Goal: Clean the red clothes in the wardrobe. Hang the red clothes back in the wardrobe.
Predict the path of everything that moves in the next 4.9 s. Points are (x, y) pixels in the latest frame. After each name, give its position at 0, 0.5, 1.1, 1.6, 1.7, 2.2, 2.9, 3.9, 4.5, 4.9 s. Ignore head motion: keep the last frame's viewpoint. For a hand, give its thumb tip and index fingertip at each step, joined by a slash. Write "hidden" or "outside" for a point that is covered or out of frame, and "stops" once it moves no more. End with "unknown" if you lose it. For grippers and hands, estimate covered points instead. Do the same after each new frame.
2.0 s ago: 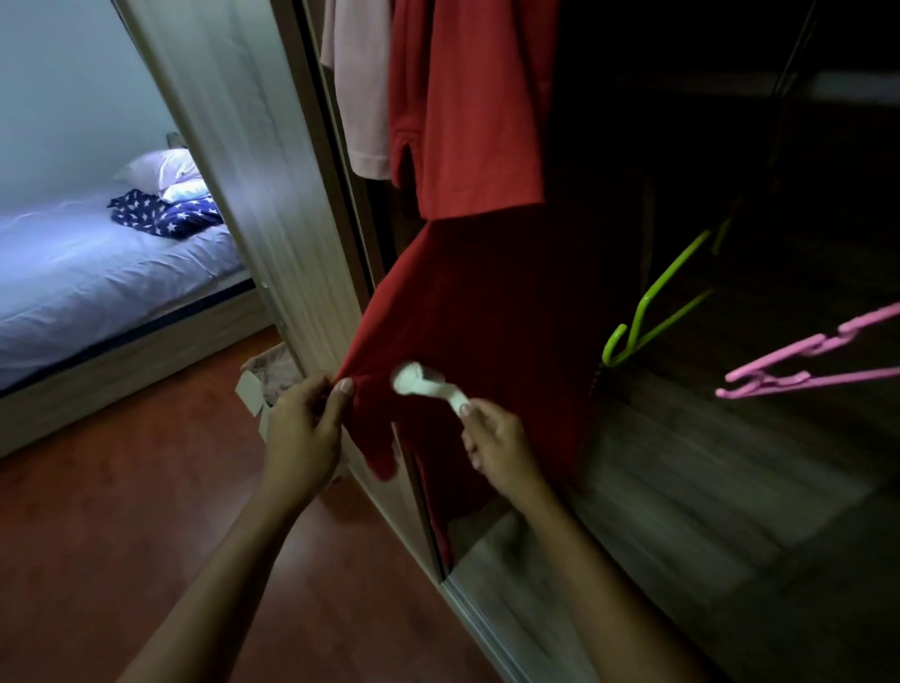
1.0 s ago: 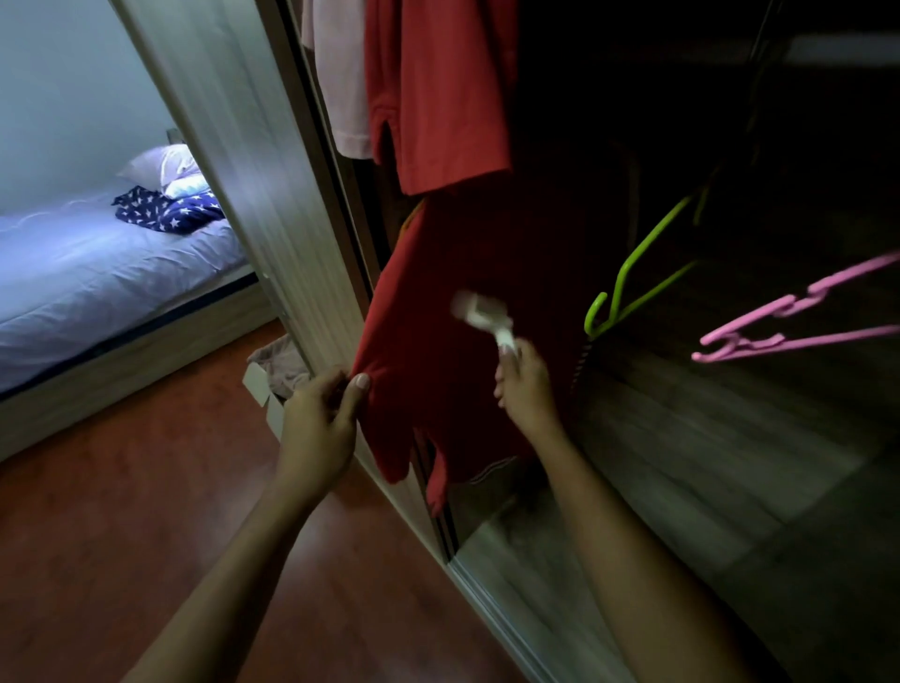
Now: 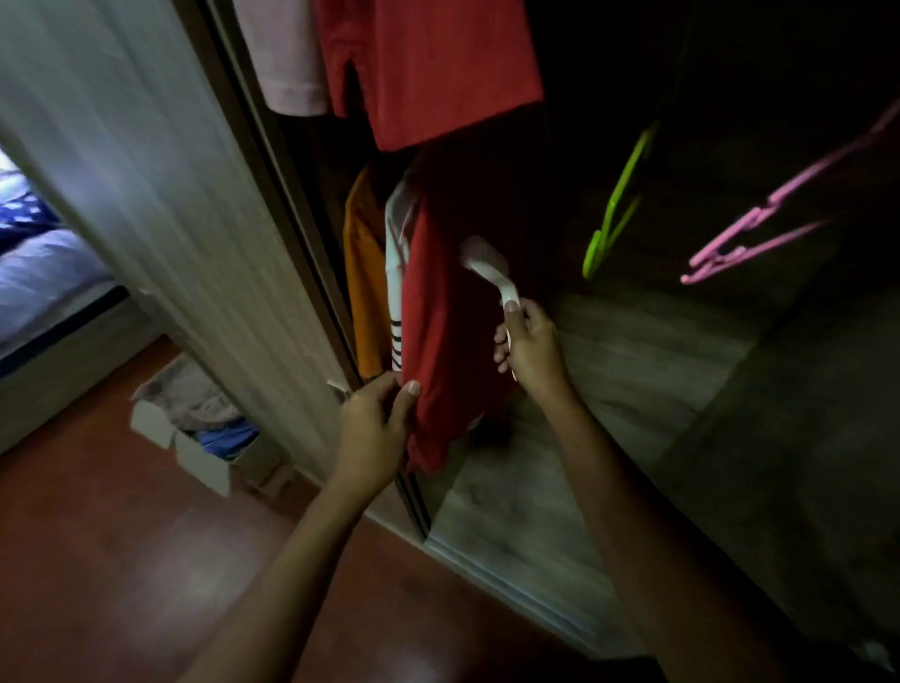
white lint roller: (488, 265) (663, 545) hidden hidden hidden hidden hidden hidden hidden hidden
red long-sleeved top: (453, 310) (363, 221) stops
left hand: (413, 378)/(422, 398) (594, 520)/(602, 514) outside outside outside outside outside outside outside outside
right hand: (508, 304)/(499, 305) (648, 564)/(657, 559) outside unknown

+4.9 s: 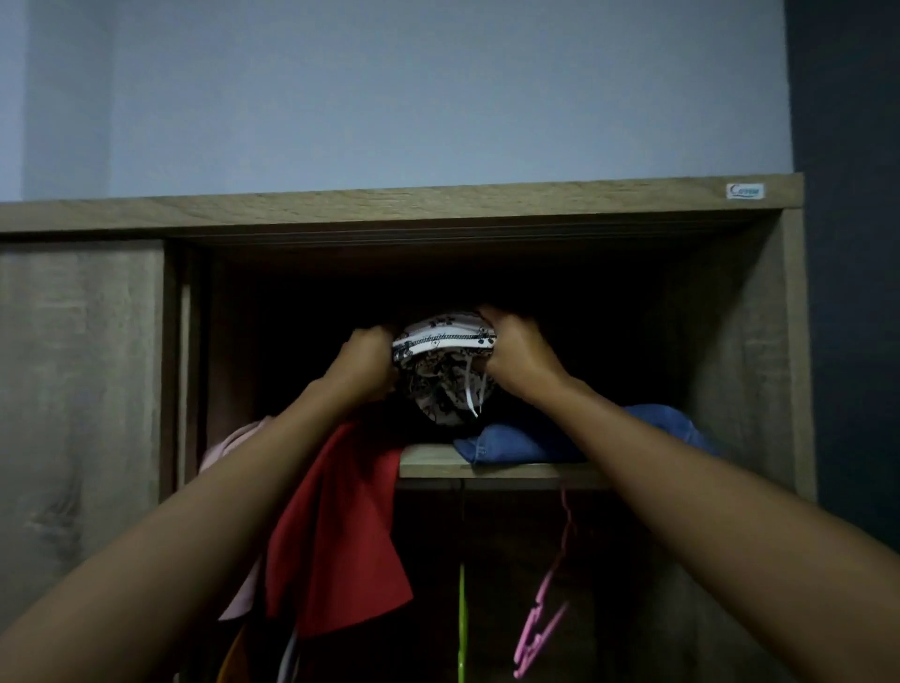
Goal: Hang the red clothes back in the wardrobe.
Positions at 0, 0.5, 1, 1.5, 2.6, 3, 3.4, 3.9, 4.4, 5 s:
folded black-and-white patterned garment: (444, 360) (570, 369) (568, 381) (562, 389) (577, 387) stops
red polo shirt: (342, 524) (342, 524) (342, 524) (342, 524) (351, 525) (339, 603) (400, 594) (350, 598) (344, 607) (380, 606)
left hand: (394, 366)/(394, 346) (523, 382)/(533, 359) (560, 372)/(554, 372) (540, 388)/(540, 373) (383, 423)/(363, 415) (377, 498)/(349, 491) (385, 400)/(337, 391) (370, 458)/(365, 419) (342, 453)/(336, 443) (348, 426)/(327, 450)
right hand: (473, 355)/(468, 319) (611, 363)/(597, 331) (579, 373)/(574, 360) (588, 379)/(584, 377) (428, 382)/(437, 402) (394, 434)/(424, 428) (392, 482)/(394, 442) (406, 396)/(438, 388) (404, 433)/(416, 441) (418, 469)/(412, 447)

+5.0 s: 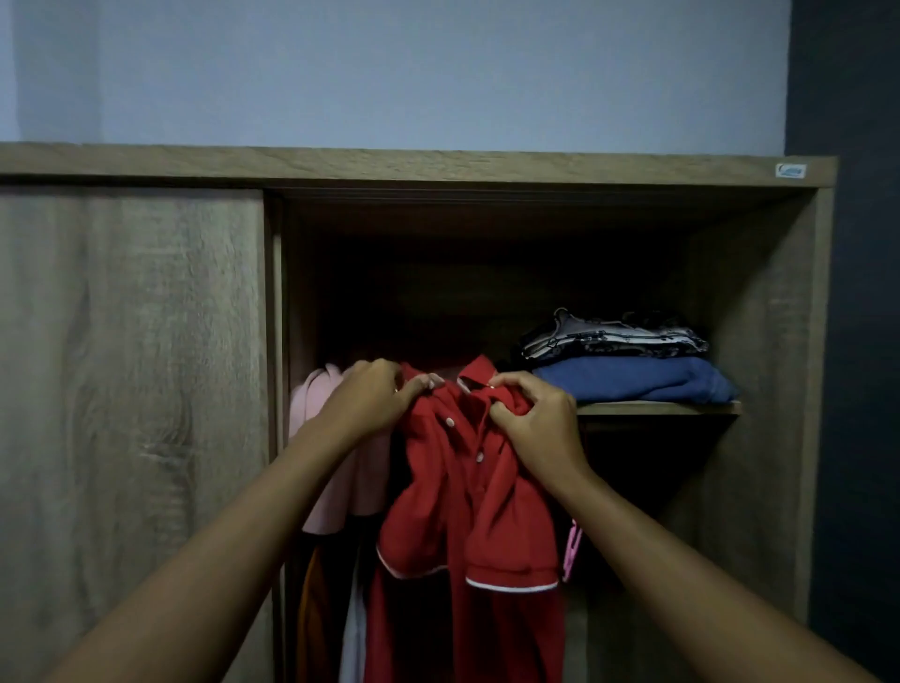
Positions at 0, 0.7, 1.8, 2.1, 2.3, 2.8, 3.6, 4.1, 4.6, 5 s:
red polo shirt: (471, 514) (465, 548) (463, 674) (428, 659) (428, 663) (450, 682) outside outside outside outside
green plastic hanger: (535, 535) (535, 535) (535, 535) (533, 520) (535, 525) (548, 546) (683, 576) (551, 492) (547, 528) (548, 545)
left hand: (424, 370)/(399, 391) (454, 379)/(439, 383) (433, 496)/(434, 523) (438, 487)/(431, 514) (435, 486)/(427, 509) (448, 494)/(435, 520) (505, 476)/(496, 502) (455, 457)/(486, 441) (364, 447)/(367, 438) (437, 462)/(412, 480)
right hand: (493, 405)/(489, 386) (504, 409)/(507, 400) (526, 487)/(522, 493) (520, 506)/(537, 503) (513, 497)/(528, 500) (528, 524)/(536, 553) (674, 575)/(618, 587) (560, 520)/(556, 531) (563, 548)/(595, 543) (547, 441)/(555, 451)

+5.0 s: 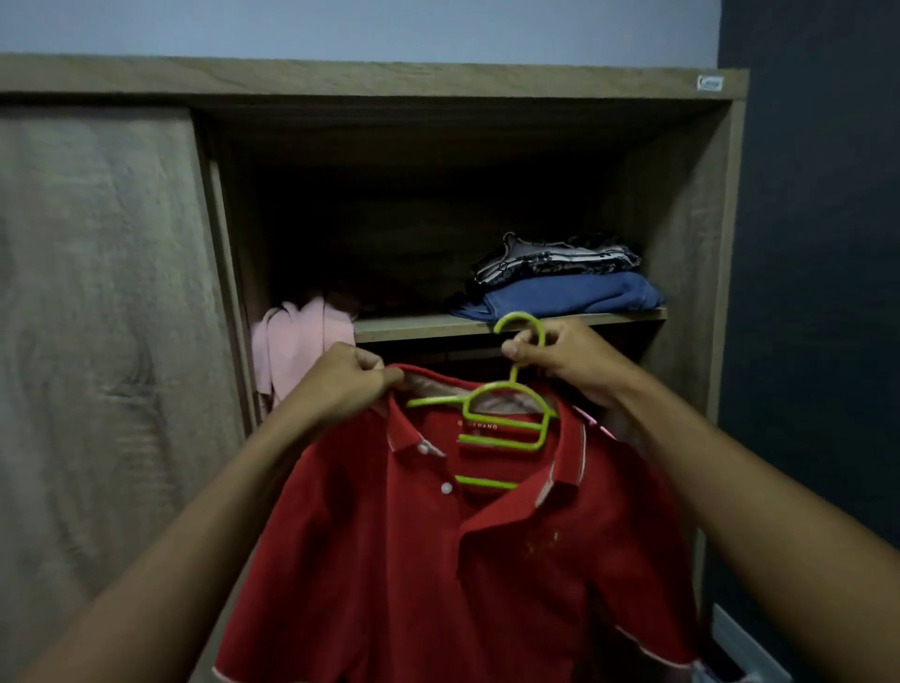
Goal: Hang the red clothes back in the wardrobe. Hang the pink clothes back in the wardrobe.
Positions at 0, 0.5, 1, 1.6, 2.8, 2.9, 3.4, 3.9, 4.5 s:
red polo shirt: (464, 556) (456, 559) (497, 556) (515, 551) (484, 480) (486, 474) (506, 466) stops
green plastic hanger: (502, 418) (482, 434) (485, 430) (489, 438) (458, 379) (459, 373) hidden hidden hidden
pink polo shirt: (300, 345) (300, 345) (300, 345) (300, 345) (300, 345) (314, 374) (361, 389) (401, 440) (414, 438)
left hand: (403, 378)/(381, 393) (446, 432)/(409, 466) (455, 402)/(439, 424) (408, 360)/(378, 326) (387, 341)/(367, 314) (357, 327)/(336, 308) (347, 330)/(345, 337) (417, 380)/(418, 382) (378, 305)/(358, 322)
right hand: (501, 350)/(509, 359) (478, 341)/(484, 351) (516, 388)/(528, 398) (523, 416)/(563, 433) (459, 403)/(473, 422) (448, 402)/(466, 420) (410, 292)/(421, 317) (377, 315)/(404, 305) (417, 393)/(404, 377)

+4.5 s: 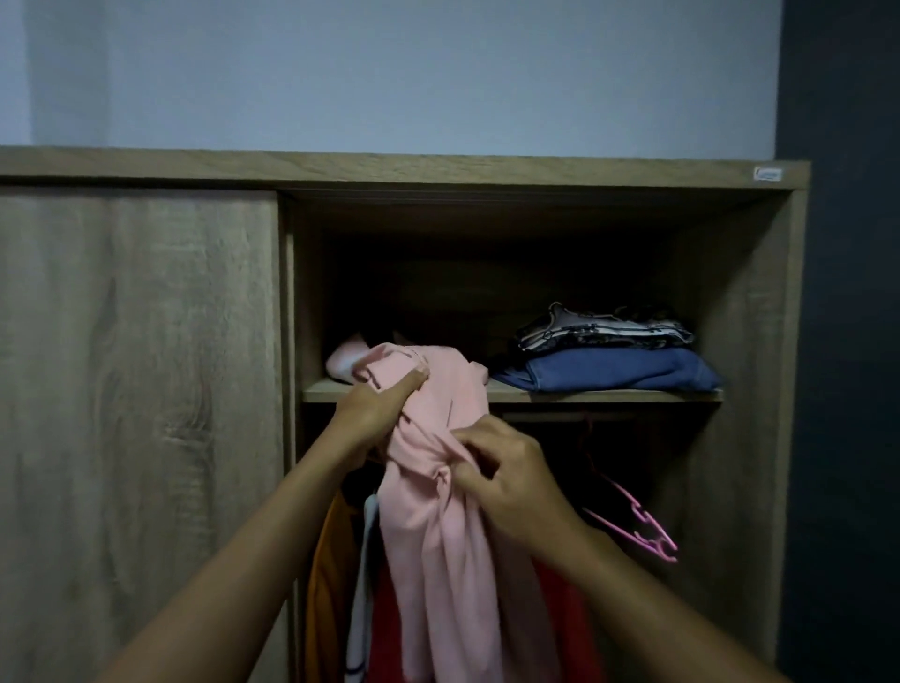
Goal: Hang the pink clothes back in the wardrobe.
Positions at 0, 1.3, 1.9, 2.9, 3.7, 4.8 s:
pink polo shirt: (447, 514) (496, 527) (468, 595) (499, 606) (524, 604) (537, 588)
pink plastic hanger: (630, 518) (630, 518) (630, 518) (630, 518) hidden (604, 495)
left hand: (422, 370)/(401, 383) (412, 402)/(426, 431) (461, 426)/(472, 439) (417, 546)/(426, 521) (502, 490)/(489, 474) (513, 460)/(511, 485)
right hand: (453, 466)/(441, 446) (496, 445)/(503, 413) (542, 501)/(527, 464) (523, 424)/(525, 446) (531, 410)/(532, 439) (593, 501)/(617, 490)

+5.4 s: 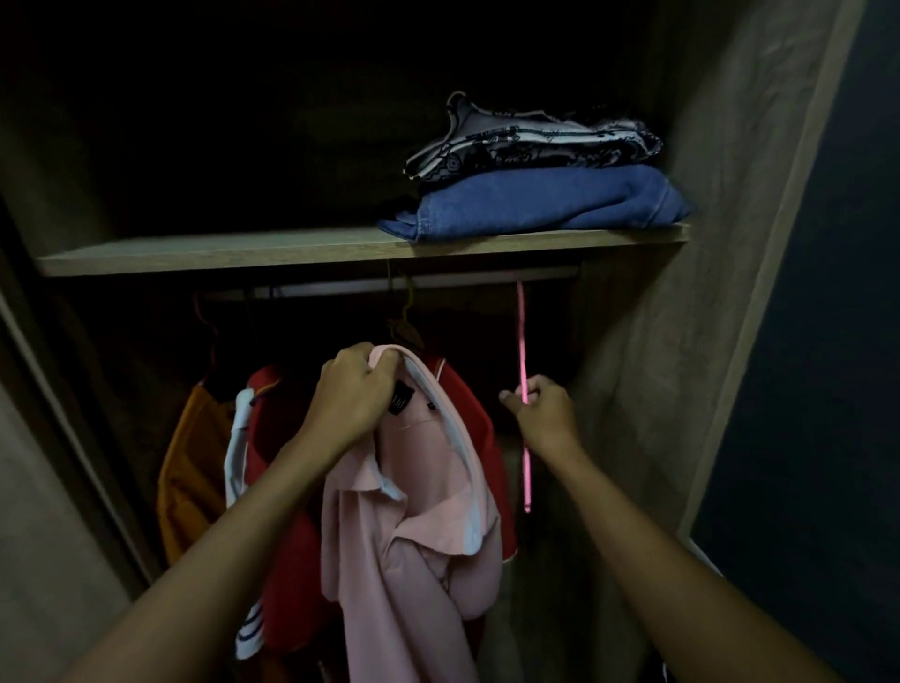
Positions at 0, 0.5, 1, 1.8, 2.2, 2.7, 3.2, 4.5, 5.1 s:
red polo shirt: (485, 458) hidden hidden hidden hidden hidden hidden (413, 500) (401, 496)
pink polo shirt: (408, 528) (400, 589) (409, 624) (485, 619) (431, 570) (409, 602) (395, 649) (604, 640) (558, 583)
pink plastic hanger: (523, 401) (532, 546) (570, 302) (503, 436) (503, 406) (397, 417) (367, 459) (513, 451) (516, 416)
left hand: (390, 347)/(392, 371) (410, 368)/(411, 397) (443, 315)/(450, 351) (291, 340)/(278, 359) (266, 314)/(280, 336) (360, 297)/(327, 353) (345, 298)/(294, 362) (479, 393)/(481, 365) (420, 423)/(419, 418)
right hand: (503, 396)/(518, 403) (534, 524)/(528, 512) (694, 304)/(605, 310) (480, 428)/(516, 444) (538, 289)/(551, 305) (436, 237)/(445, 261) (382, 250)/(396, 273) (573, 440)/(616, 443) (556, 410)/(575, 385)

